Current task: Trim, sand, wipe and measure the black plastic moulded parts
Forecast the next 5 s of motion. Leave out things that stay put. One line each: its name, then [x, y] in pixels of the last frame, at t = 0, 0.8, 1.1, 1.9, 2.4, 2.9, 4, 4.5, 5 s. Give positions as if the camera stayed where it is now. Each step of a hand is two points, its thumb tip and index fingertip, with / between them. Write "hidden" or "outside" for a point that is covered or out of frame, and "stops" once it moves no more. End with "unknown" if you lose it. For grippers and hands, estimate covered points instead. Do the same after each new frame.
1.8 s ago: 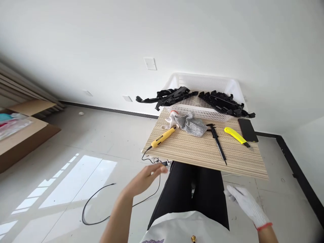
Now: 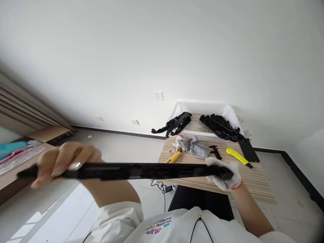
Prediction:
long black plastic moulded part: [134, 171] [189, 143] [194, 142] [193, 147] [194, 165] [194, 169] [197, 165] [197, 162] [198, 160]
black caliper: [217, 154] [217, 154] [217, 154] [217, 154] [224, 167] [221, 141] hidden hidden [225, 125]
left hand: [38, 178]/[46, 172] [184, 95]/[193, 99] [194, 95]/[201, 99] [198, 161]/[197, 157] [199, 166]/[197, 163] [197, 178]/[193, 178] [199, 173]/[194, 175] [199, 169]/[195, 173] [201, 165]/[198, 168]
right hand: [230, 162]/[205, 163] [187, 183]/[188, 188] [187, 176]/[187, 176] [208, 164]/[210, 163] [222, 165]/[223, 162] [228, 148]/[225, 141] unknown

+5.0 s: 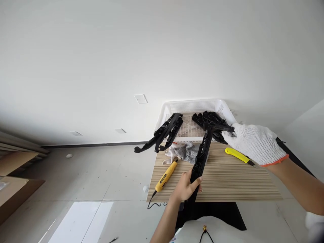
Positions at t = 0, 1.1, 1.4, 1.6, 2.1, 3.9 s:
long black plastic moulded part: [198, 169] [201, 179] [202, 177] [202, 178] [205, 196] [199, 179]
black caliper: [224, 128] [232, 160] [232, 155] [230, 158] [237, 183] hidden
left hand: [202, 176]/[199, 180] [207, 188]/[202, 191] [208, 186]/[202, 188] [208, 189]/[204, 191] [214, 211]/[207, 206] [205, 185]/[201, 184]
right hand: [232, 136]/[231, 135] [233, 150]/[229, 136] [232, 150]/[234, 142] [232, 152]/[234, 145] [232, 161]/[233, 151] unknown

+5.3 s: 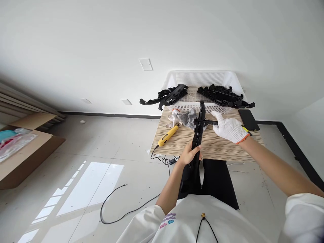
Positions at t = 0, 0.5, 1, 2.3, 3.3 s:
long black plastic moulded part: [197, 138] [197, 138] [196, 135] [201, 125] [201, 126]
black caliper: [212, 123] [211, 123] [197, 123] [211, 118] [213, 120]
right hand: [214, 124]/[215, 113] [215, 124]/[218, 120] [191, 130]/[195, 133] [211, 122]/[219, 118] [215, 124]/[221, 116]

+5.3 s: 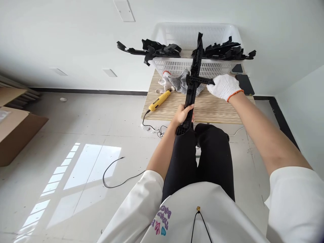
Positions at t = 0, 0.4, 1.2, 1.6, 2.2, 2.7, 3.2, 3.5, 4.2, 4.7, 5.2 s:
long black plastic moulded part: [193, 84] [192, 87] [192, 90] [193, 90] [190, 93] [190, 94] [196, 92] [195, 89] [184, 94] [191, 96] [190, 96]
black caliper: [205, 81] [205, 80] [206, 79] [209, 79] [242, 58] [201, 99] [208, 99] [207, 99] [206, 107] [207, 110] [210, 111]
left hand: [196, 104]/[192, 111] [196, 103]/[192, 111] [196, 104]/[192, 110] [196, 104]/[193, 113] [194, 106]/[191, 112] [194, 107]/[191, 115] [197, 111]/[192, 117] [196, 110]/[192, 116] [191, 111]/[189, 100] [195, 110]/[194, 115] [194, 109]/[193, 115]

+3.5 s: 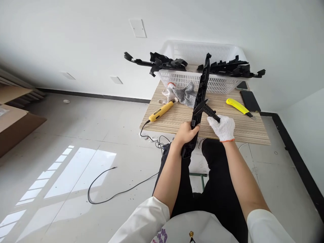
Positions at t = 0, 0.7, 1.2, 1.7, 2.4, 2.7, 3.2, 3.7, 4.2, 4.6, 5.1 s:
long black plastic moulded part: [199, 103] [187, 107] [195, 110] [194, 109] [189, 107] [193, 108] [195, 108] [193, 108] [196, 108] [198, 107] [201, 106]
black caliper: [211, 113] [209, 122] [210, 125] [214, 126] [210, 125] [209, 124] [211, 125] [216, 122] [211, 114] stops
left hand: [200, 125]/[194, 131] [194, 125]/[192, 114] [198, 125]/[196, 130] [197, 124]/[196, 129] [193, 121]/[192, 127] [196, 124]/[195, 125] [199, 124]/[196, 129] [196, 124]/[193, 117] [197, 129]/[194, 127] stops
right hand: [209, 117]/[214, 125] [206, 123]/[216, 130] [205, 125]/[214, 127] [211, 128]/[220, 126] [209, 127]/[219, 130] [206, 127]/[214, 127] [207, 127]/[215, 129] [216, 126]/[223, 128] [212, 118]/[216, 121] [206, 119]/[215, 122] [215, 111]/[216, 119]

